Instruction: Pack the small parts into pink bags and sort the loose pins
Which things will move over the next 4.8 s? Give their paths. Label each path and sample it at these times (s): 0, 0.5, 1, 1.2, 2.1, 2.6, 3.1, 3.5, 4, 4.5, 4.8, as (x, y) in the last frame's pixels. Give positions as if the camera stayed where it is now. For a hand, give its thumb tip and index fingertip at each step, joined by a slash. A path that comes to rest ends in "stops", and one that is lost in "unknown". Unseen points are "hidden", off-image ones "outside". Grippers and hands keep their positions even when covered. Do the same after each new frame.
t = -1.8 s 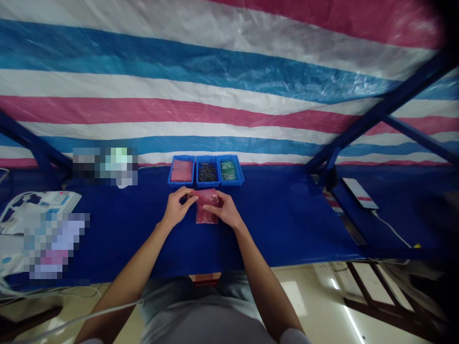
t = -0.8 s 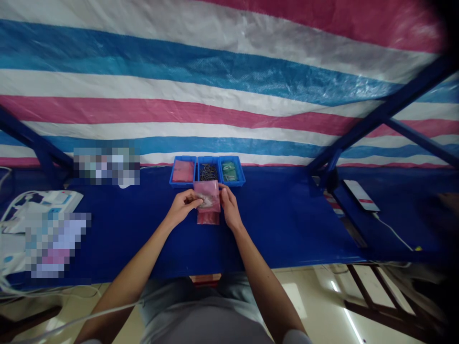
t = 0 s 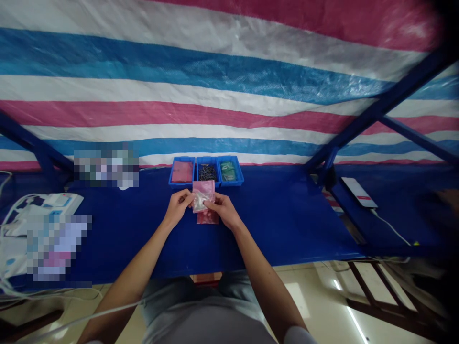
left hand: (196, 194)/(192, 204) (197, 197)/(190, 207) (203, 192)/(196, 202) (204, 192)/(201, 201) (204, 200)/(200, 209) (205, 201)/(199, 212) (204, 201)/(199, 212) (202, 199)/(200, 203) (206, 203)/(204, 200) stops
right hand: (205, 203)/(203, 199) (207, 199)/(204, 196) (210, 198)/(205, 196) (212, 197)/(209, 194) (206, 201)/(208, 210) (208, 198)/(210, 208) (207, 200)/(209, 206) (210, 198)/(212, 203) (208, 199)/(209, 201) stops

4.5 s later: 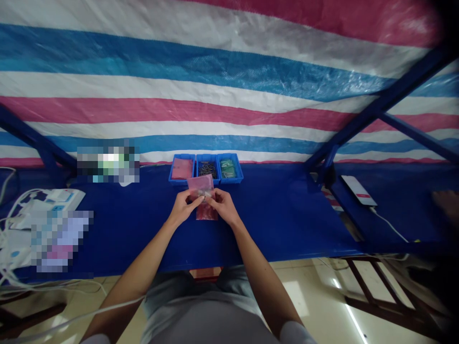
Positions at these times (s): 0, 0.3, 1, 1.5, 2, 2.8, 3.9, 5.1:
pink bag with small parts: (201, 188) (203, 190) (205, 190) (205, 187) (184, 164) (186, 170) (182, 170) (182, 170)
stack of empty pink bags: (207, 210) (207, 210) (207, 210) (207, 210) (207, 210) (207, 207) (208, 198) (203, 194)
left hand: (204, 198)/(204, 194) (205, 198)/(205, 194) (205, 197)/(203, 198) (204, 196)/(202, 195) (182, 174)/(181, 176) (185, 171)/(184, 161) (210, 201)/(210, 197) (203, 197)/(205, 192)
right hand: (205, 198)/(209, 200) (207, 197)/(207, 198) (210, 192)/(210, 194) (208, 194)/(211, 199) (214, 189)/(210, 188) (207, 199)/(212, 188) (210, 197)/(212, 188) (206, 198)/(207, 198)

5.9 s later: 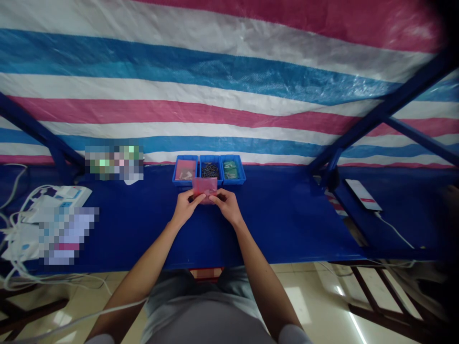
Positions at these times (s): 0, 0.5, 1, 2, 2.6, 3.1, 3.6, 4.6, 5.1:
left hand: (205, 196)/(206, 191) (204, 194)/(201, 199) (205, 197)/(205, 195) (205, 195)/(203, 197) (204, 195)/(202, 197) (203, 195)/(199, 200) (205, 196)/(204, 195) (207, 199)/(207, 193) (206, 198)/(206, 192)

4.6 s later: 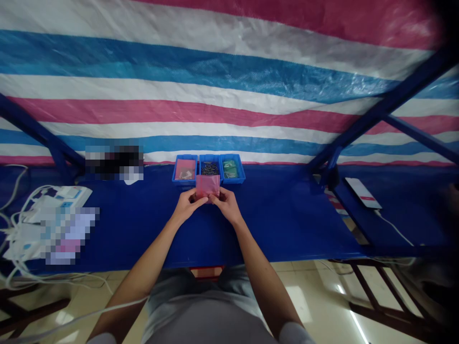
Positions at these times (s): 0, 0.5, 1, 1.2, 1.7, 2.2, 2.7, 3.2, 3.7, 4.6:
left hand: (207, 198)/(207, 192) (206, 197)/(206, 191) (206, 196)/(205, 191) (205, 196)/(205, 192) (205, 196)/(205, 191) (208, 198)/(208, 192) (206, 197)/(206, 192) (207, 197)/(205, 193) (205, 196)/(200, 199) (205, 196)/(203, 192)

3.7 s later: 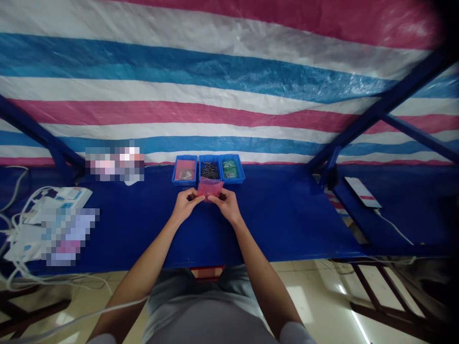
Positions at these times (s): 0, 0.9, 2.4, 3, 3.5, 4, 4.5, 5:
left hand: (205, 197)/(200, 200) (204, 196)/(203, 192) (203, 195)/(202, 195) (204, 195)/(204, 190) stops

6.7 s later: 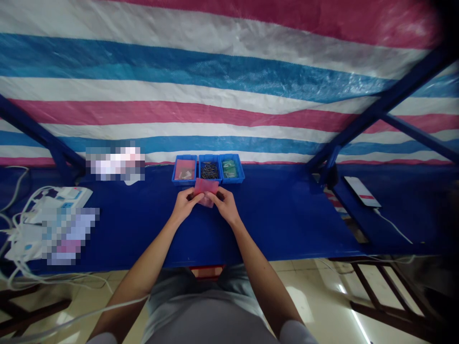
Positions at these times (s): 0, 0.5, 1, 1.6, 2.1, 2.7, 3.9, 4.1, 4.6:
stack of empty pink bags: (206, 192) (208, 191) (208, 190) (185, 163) (186, 170) (190, 171) hidden hidden hidden
blue bin of dark pins: (209, 170) (209, 170) (209, 170) (209, 170) (209, 170) (210, 171) (211, 187) stops
left hand: (204, 195)/(204, 193) (205, 196)/(206, 193) (206, 196)/(206, 192) (178, 161)/(181, 160) (187, 172)/(191, 164) (191, 174)/(192, 162) (205, 169)/(206, 168) stops
right hand: (208, 194)/(206, 192) (208, 195)/(206, 192) (208, 195)/(206, 192) (199, 159)/(193, 159) (205, 165)/(197, 164) (212, 183)/(208, 182) (214, 204)/(209, 205) (211, 206)/(207, 200) (209, 223)/(195, 222)

